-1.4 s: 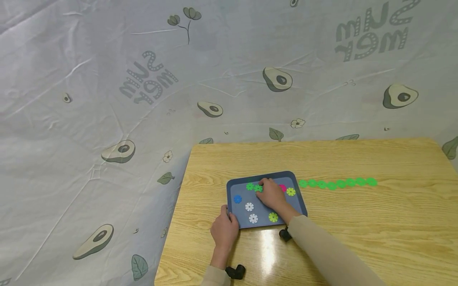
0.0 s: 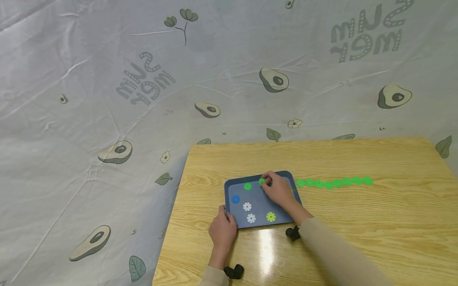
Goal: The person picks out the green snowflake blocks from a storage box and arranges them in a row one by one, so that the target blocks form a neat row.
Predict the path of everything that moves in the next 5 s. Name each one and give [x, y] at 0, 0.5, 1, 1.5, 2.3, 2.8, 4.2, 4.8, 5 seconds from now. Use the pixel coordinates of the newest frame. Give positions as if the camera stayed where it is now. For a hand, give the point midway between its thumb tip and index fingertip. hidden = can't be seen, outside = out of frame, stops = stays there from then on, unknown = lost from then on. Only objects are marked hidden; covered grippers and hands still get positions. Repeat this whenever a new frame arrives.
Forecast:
green snowflake block: [262, 182] [274, 176] [290, 172] [309, 171] [343, 176] [364, 176] [377, 181] stops
right hand: [266, 181] [279, 176] [295, 172] [314, 169] [349, 173] [370, 175] [387, 182] [378, 176] [364, 175]

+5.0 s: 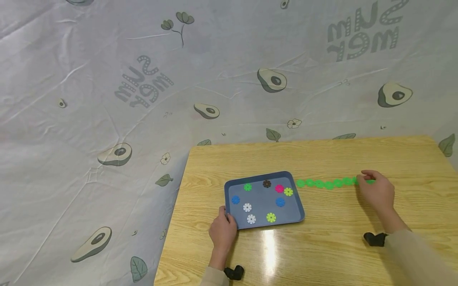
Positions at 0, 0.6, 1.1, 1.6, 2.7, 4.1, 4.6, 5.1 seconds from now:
green snowflake block: [248, 187] [248, 187] [248, 187] [248, 187] [248, 187] [251, 186] [258, 178] [275, 170]
right hand: [364, 174] [322, 174] [289, 177] [267, 182] [253, 187] [256, 185] [263, 177] [281, 169]

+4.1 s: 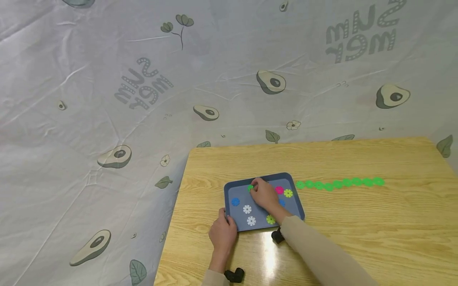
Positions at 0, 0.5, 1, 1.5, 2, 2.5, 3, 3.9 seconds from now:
green snowflake block: [251, 188] [257, 180] [275, 171] [304, 166] [341, 166] [373, 170] [390, 176] [390, 181]
right hand: [255, 187] [262, 179] [280, 170] [310, 164] [348, 164] [380, 169] [396, 177] [401, 185]

